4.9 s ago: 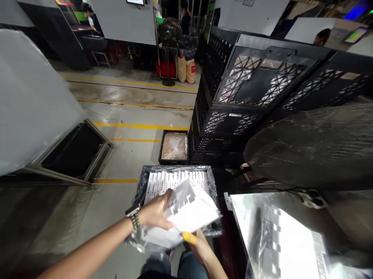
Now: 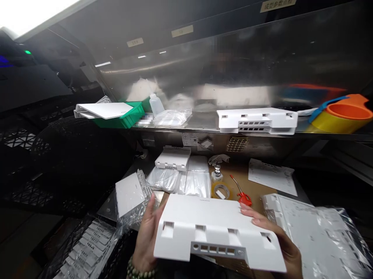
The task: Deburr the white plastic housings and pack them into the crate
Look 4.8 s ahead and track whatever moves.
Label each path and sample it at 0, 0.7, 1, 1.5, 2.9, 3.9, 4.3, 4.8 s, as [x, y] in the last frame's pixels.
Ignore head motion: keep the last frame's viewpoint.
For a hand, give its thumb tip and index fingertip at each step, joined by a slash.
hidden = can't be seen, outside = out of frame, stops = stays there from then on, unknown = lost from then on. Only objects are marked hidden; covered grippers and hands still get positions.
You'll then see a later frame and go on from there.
white plastic housing: [216, 231] [199, 221] [193, 222] [193, 217] [158, 214] [174, 207] [173, 207] [163, 206]
small white wiping pad: [220, 194] [220, 194] [220, 194] [220, 194] hidden [215, 177] [221, 173] [214, 170]
left hand: [158, 194]/[175, 188] [144, 195]/[169, 179] [141, 194]/[168, 180] [170, 209]/[170, 205] [148, 221]/[149, 215] [166, 216]/[168, 209] [164, 217]/[164, 208] [159, 225]/[162, 214]
right hand: [259, 240]/[254, 225] [249, 235]/[250, 217] [245, 235]/[245, 219] [250, 230]/[253, 205] unknown

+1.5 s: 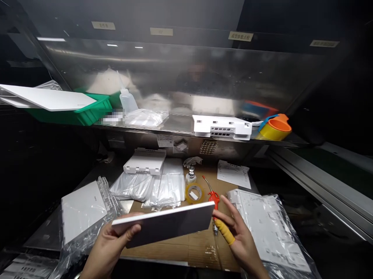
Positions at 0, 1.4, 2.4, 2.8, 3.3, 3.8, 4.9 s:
white plastic housing: [166, 223] [124, 228] [144, 216] [143, 217] [131, 218] [144, 221] [152, 219]
small white wiping pad: [194, 195] hidden [189, 179] [194, 175] [188, 172] [161, 209] [154, 227]
left hand: [140, 220]/[139, 216] [109, 240]/[112, 232] [135, 228]/[137, 220] [131, 230]/[132, 219] [125, 242]/[129, 228] [135, 247]/[144, 232] [142, 245]/[152, 231]

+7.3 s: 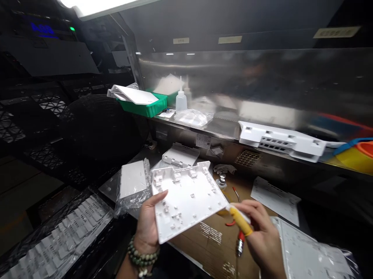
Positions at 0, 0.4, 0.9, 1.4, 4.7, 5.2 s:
white plastic housing: [186, 200] [175, 206] [177, 216] [180, 228] outside [157, 269]
small white wiping pad: [234, 210] [240, 207] [229, 186] [223, 188] hidden [220, 202]
red air blow gun: [240, 231] [240, 231] [240, 231] [240, 231] hidden [249, 226]
left hand: [170, 193]/[176, 184] [154, 203]/[161, 187] unknown
right hand: [232, 214]/[230, 209] [240, 212]/[235, 207] [239, 193]/[233, 186] [231, 196]/[225, 189] unknown

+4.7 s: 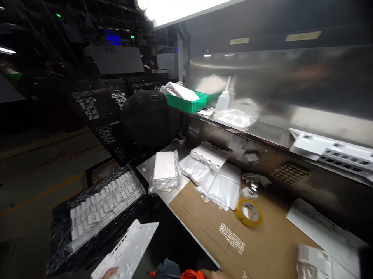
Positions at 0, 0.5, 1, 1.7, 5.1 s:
white plastic housing: [128, 252] [182, 247] [238, 242] outside outside
red air blow gun: hidden [279, 247] [271, 238] stops
clear plastic bag: hidden hidden hidden [218, 188] outside

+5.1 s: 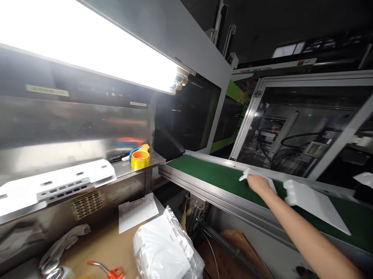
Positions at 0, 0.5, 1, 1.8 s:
white plastic housing: [259, 181] [97, 273] hidden hidden
right hand: [244, 179]/[246, 176] [154, 247]/[145, 236] outside outside

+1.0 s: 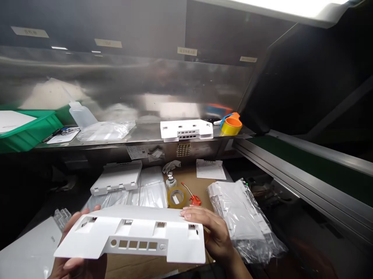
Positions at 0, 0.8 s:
white plastic housing: [134, 234] [159, 231]
left hand: [79, 243]/[86, 213] [104, 252]/[99, 223]
right hand: [195, 229]/[186, 219] [204, 221]/[197, 212]

